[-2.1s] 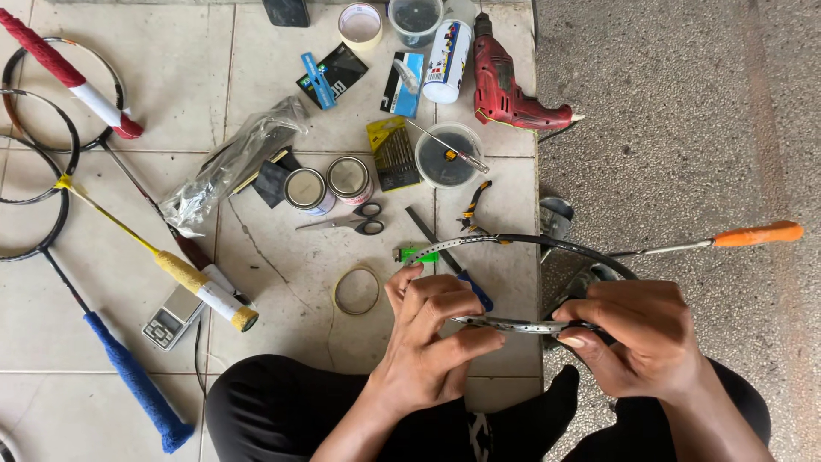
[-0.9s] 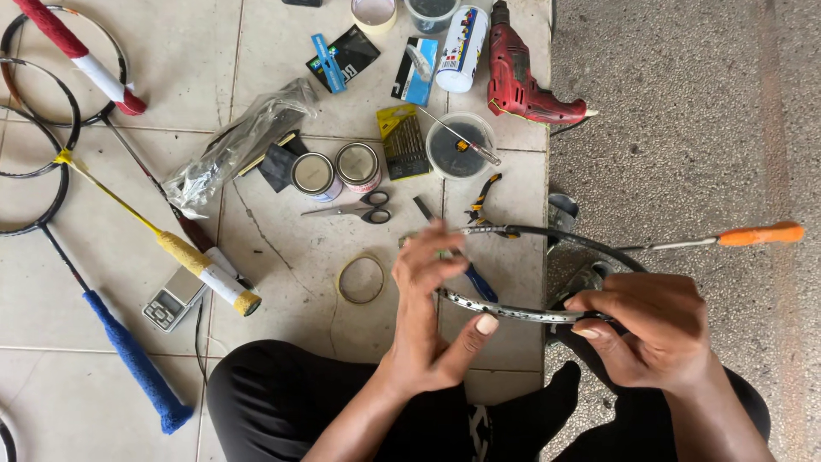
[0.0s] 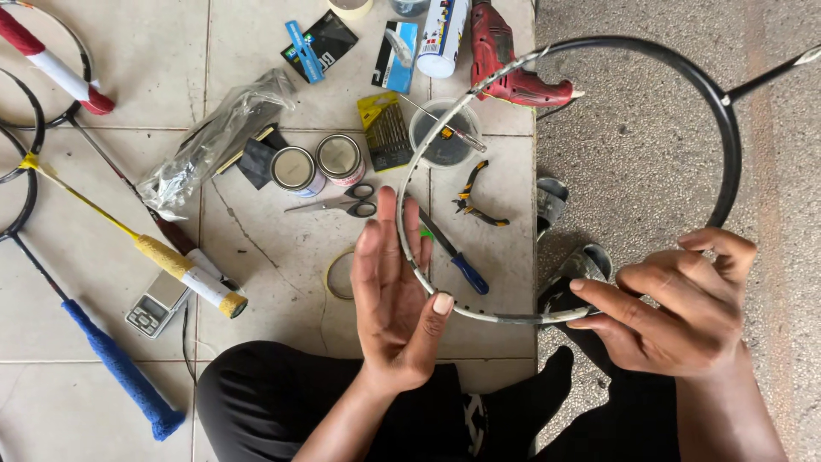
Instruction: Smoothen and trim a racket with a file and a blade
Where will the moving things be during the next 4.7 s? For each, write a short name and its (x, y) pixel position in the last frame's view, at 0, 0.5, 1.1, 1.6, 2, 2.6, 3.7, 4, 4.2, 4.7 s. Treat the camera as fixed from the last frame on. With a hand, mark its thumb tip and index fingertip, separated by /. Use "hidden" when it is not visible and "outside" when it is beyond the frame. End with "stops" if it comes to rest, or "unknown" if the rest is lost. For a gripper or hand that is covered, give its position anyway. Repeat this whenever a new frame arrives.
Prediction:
unstrung badminton racket with orange grip: (603, 160) (616, 156) (594, 156) (499, 133) (536, 153) (550, 170) (525, 174) stops
flat metal file with blue handle: (448, 245) (448, 245) (448, 245) (448, 245) (518, 310) (680, 226) (609, 196) (608, 191) (609, 188) (613, 194)
left hand: (442, 300)/(375, 230) (438, 313)/(321, 337) (423, 307)/(406, 215) (392, 201)/(412, 161) (441, 176)/(461, 159) (467, 196)/(478, 181) (453, 198)/(463, 183) (456, 199)/(465, 185) stops
right hand: (578, 319)/(576, 281) (589, 310)/(582, 286) (570, 281)/(569, 257) (461, 282)/(472, 251) (508, 323)/(509, 311) (597, 293)/(586, 292) (543, 293)/(534, 267) (541, 290)/(533, 263) (540, 287)/(533, 260) (547, 292)/(539, 268)

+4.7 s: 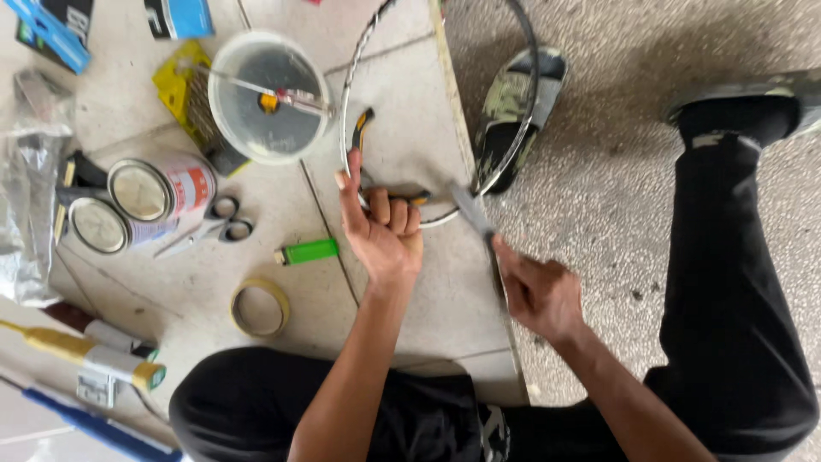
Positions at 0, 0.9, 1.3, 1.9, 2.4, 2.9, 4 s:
unstrung badminton racket with orange grip: (441, 103) (445, 103) (450, 106) (470, 104) (498, 108) (446, 108) (438, 110)
flat metal file with blue handle: (485, 228) (468, 211) (462, 218) (456, 211) (471, 238) (466, 214) (462, 230)
left hand: (339, 181)/(352, 149) (341, 192)/(364, 169) (347, 196)/(379, 192) (361, 207)/(388, 233) (378, 219)/(400, 250) (341, 188)/(372, 218) (339, 183)/(371, 212)
right hand: (511, 267)/(493, 239) (506, 246)/(487, 214) (506, 256)/(482, 221) (505, 245)/(481, 211) (508, 278)/(491, 246) (503, 243)/(483, 213) (505, 264)/(480, 233)

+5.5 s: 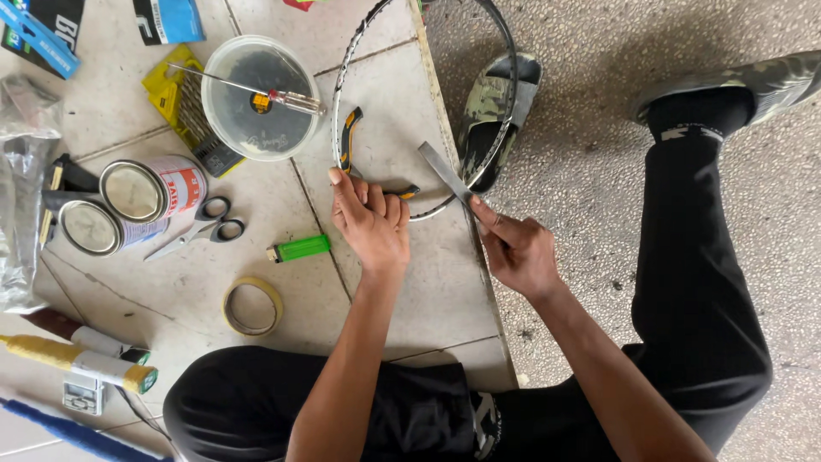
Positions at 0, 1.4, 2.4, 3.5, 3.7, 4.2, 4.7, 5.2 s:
unstrung badminton racket with orange grip: (427, 100) (435, 98) (582, 209) (511, 196) (513, 194) (511, 192) (513, 200) (496, 281)
flat metal file with blue handle: (462, 191) (459, 203) (744, 267) (553, 356) (535, 367) (511, 330) (515, 306) (506, 281)
left hand: (329, 174)/(361, 203) (332, 174)/(363, 204) (420, 254)/(417, 201) (479, 317)/(475, 319) (486, 316)/(479, 318) (485, 313)/(480, 317) (484, 323)/(475, 330) (413, 346)/(397, 371)
right hand: (488, 231)/(471, 203) (489, 236)/(472, 215) (610, 298)/(657, 314) (567, 418)/(567, 382) (545, 415)/(543, 382) (530, 380)/(515, 345) (539, 359)/(526, 325) (533, 342)/(522, 313)

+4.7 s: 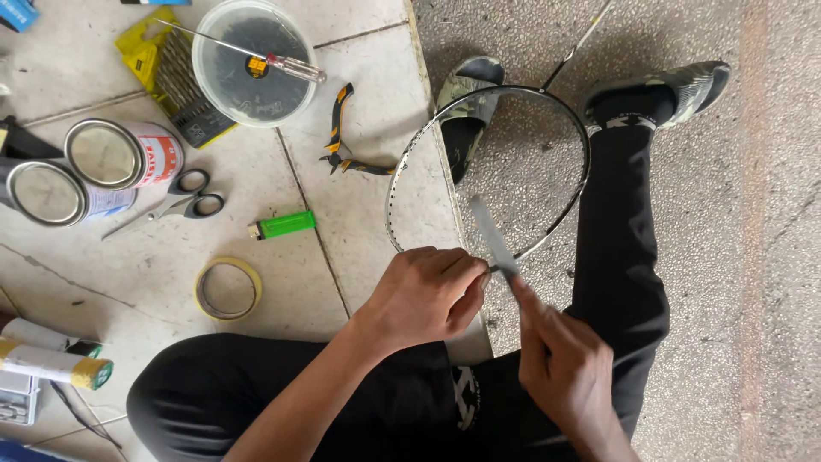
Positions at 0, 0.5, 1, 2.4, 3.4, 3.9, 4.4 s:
unstrung badminton racket with orange grip: (507, 162) (518, 202) (491, 184) (491, 185) (494, 182) (490, 169) (483, 178)
flat metal file with blue handle: (505, 263) (507, 226) (495, 263) (514, 251) (456, 249) (525, 270) (472, 287)
left hand: (480, 276)/(472, 283) (439, 270)/(418, 301) (401, 218)/(397, 248) (395, 223)/(387, 255) (387, 232)/(371, 267) (381, 226)/(391, 244) (389, 234)/(379, 267)
right hand: (527, 310)/(517, 278) (530, 283)/(524, 251) (510, 300)/(502, 281) (520, 307)/(527, 277) (475, 300)/(468, 266) (530, 327)/(537, 298) (490, 334)/(484, 308)

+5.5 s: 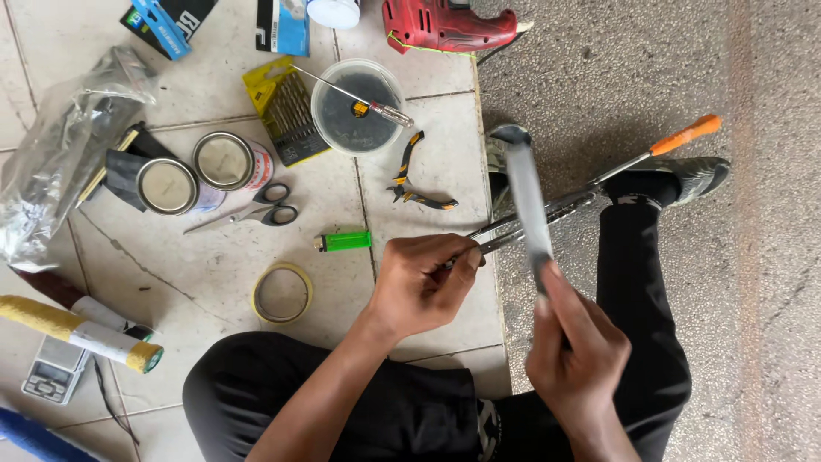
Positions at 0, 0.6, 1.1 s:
flat metal file with blue handle: (538, 240) (526, 234) (501, 237)
right hand: (546, 299)/(551, 268) (534, 297)/(540, 262) (516, 290)/(515, 255)

